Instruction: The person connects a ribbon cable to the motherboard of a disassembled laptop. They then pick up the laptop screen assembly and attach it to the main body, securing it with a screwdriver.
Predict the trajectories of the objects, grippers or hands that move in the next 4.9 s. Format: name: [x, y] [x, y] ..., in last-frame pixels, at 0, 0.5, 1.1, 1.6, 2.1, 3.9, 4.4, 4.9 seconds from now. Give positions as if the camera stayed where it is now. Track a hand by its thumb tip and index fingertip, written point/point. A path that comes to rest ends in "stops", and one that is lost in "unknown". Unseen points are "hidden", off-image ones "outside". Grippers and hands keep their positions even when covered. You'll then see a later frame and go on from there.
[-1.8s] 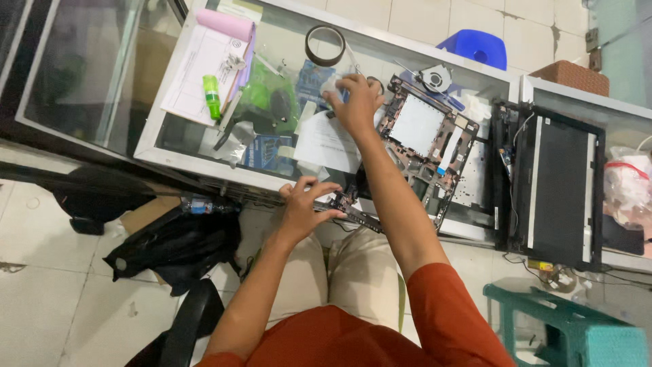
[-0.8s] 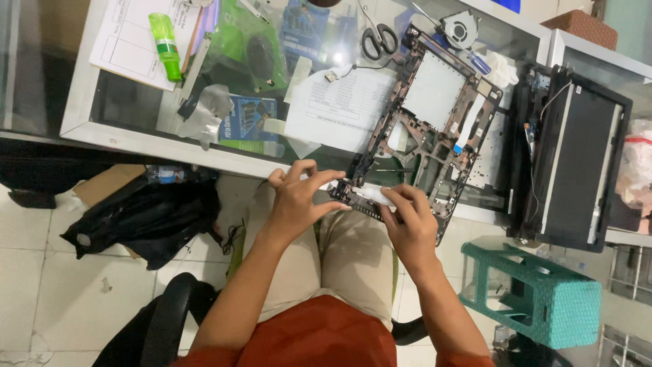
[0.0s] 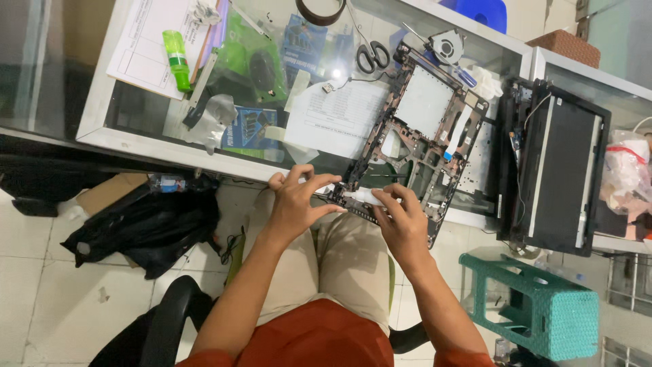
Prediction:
black and copper laptop bottom chassis: [414, 143] [414, 144] [415, 148] [415, 148] [414, 148] [429, 152] [432, 158] [426, 152]
left hand: [342, 207]/[338, 179] [342, 208]/[339, 179] [341, 212]/[338, 181] [342, 211]/[339, 182] [341, 209]/[338, 181] [338, 197]/[328, 177] [334, 192]/[322, 170] [349, 223]/[341, 173]

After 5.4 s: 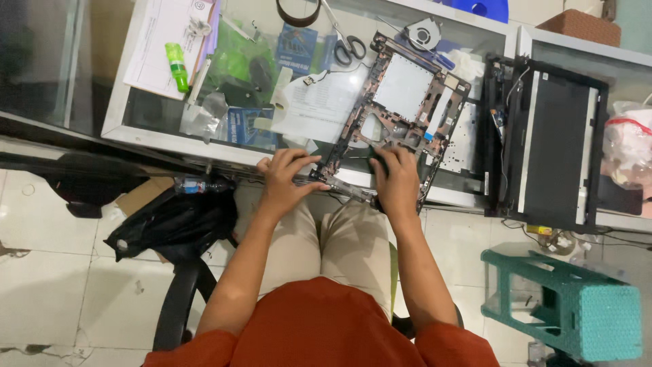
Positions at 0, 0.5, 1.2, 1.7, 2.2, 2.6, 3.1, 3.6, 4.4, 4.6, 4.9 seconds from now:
black and copper laptop bottom chassis: [396, 124] [388, 121] [381, 119] stops
thin black stick tool: [365, 168] [365, 178] [340, 174] [342, 174] [341, 173] hidden hidden hidden hidden hidden hidden
right hand: [373, 160]/[376, 151] [366, 166]/[365, 160] [341, 166]/[340, 165] [345, 165]/[344, 164] [343, 164]/[342, 163] [342, 168]/[342, 165] [340, 169]/[340, 168] [336, 167]/[337, 166] [334, 171]/[335, 170] [332, 172]/[331, 170] [330, 174]/[330, 171]

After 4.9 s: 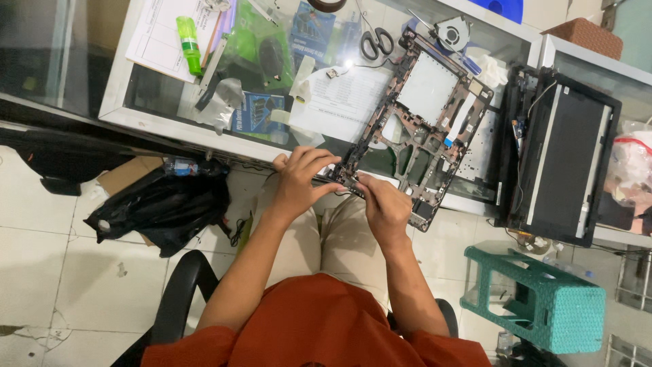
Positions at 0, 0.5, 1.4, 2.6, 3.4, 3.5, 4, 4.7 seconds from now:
right hand: [357, 180]/[356, 177] [355, 179]/[357, 177] [358, 179]/[359, 177] [360, 178]/[361, 176] [361, 171]/[358, 169] [361, 171]/[359, 167] [366, 167]/[362, 163] [368, 170]/[364, 167]

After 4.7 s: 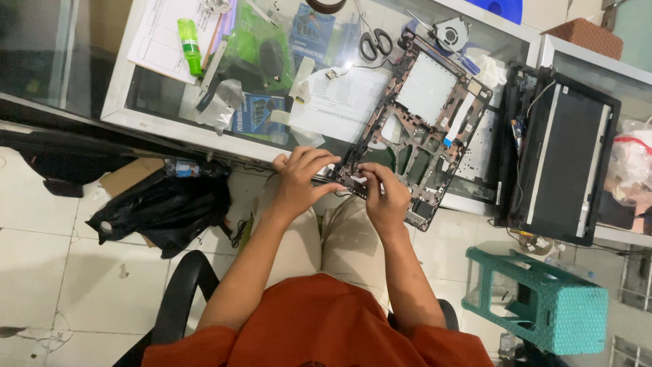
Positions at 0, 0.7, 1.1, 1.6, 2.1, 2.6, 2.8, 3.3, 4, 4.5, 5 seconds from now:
right hand: [369, 169]/[364, 166] [358, 171]/[354, 168] [367, 170]/[362, 169] [364, 169]/[361, 167] [372, 166]/[366, 163] [355, 170]/[352, 167] [359, 173]/[353, 171] [361, 179]/[354, 177] [361, 176]/[357, 173] stops

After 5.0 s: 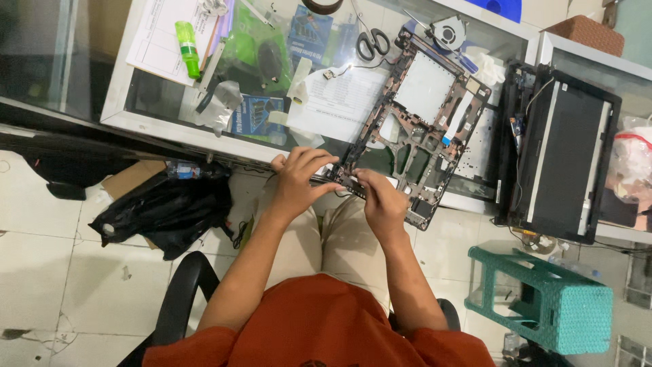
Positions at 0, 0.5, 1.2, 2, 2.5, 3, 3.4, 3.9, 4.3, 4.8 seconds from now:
black and copper laptop bottom chassis: [412, 126] [413, 125] [413, 127] [420, 126] [418, 135] [415, 135] [408, 114] [400, 151] [368, 227] [343, 190]
thin black stick tool: hidden hidden [448, 196] [450, 196] [472, 184] [479, 196] hidden hidden hidden hidden
left hand: [343, 187]/[340, 158] [342, 187]/[339, 159] [342, 183]/[339, 158] [347, 183]/[344, 153] [379, 217]/[367, 212] [392, 196]/[383, 195] [371, 176]/[369, 172] [324, 224]/[330, 218] [283, 245]/[290, 234] [256, 182]/[259, 180]
right hand: [362, 177]/[357, 174] [367, 180]/[363, 177] [461, 196]/[461, 194] [465, 195]/[461, 189] [475, 191]/[478, 186] [486, 196]/[493, 191] [437, 192]/[440, 187] [474, 191]/[453, 186] [473, 225]/[447, 226] [431, 209]/[407, 205]

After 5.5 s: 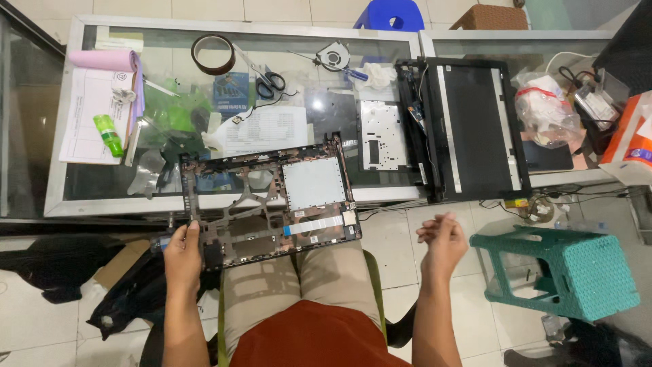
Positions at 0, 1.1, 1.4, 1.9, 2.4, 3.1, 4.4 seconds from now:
black and copper laptop bottom chassis: [270, 207] [271, 199] [269, 197] [271, 189] [271, 195] [268, 204] [341, 258]
left hand: [193, 228]/[197, 228] [220, 242]/[212, 235] [222, 239]/[216, 236] [222, 235]/[216, 230] [227, 245]/[217, 235] [231, 250]/[217, 241] [235, 153]/[190, 123]
right hand: [451, 214]/[435, 219] [385, 192]/[378, 211] [373, 188]/[368, 193] [355, 179]/[357, 169] [355, 182]/[353, 171] [362, 192]/[360, 190] [425, 272]/[408, 271]

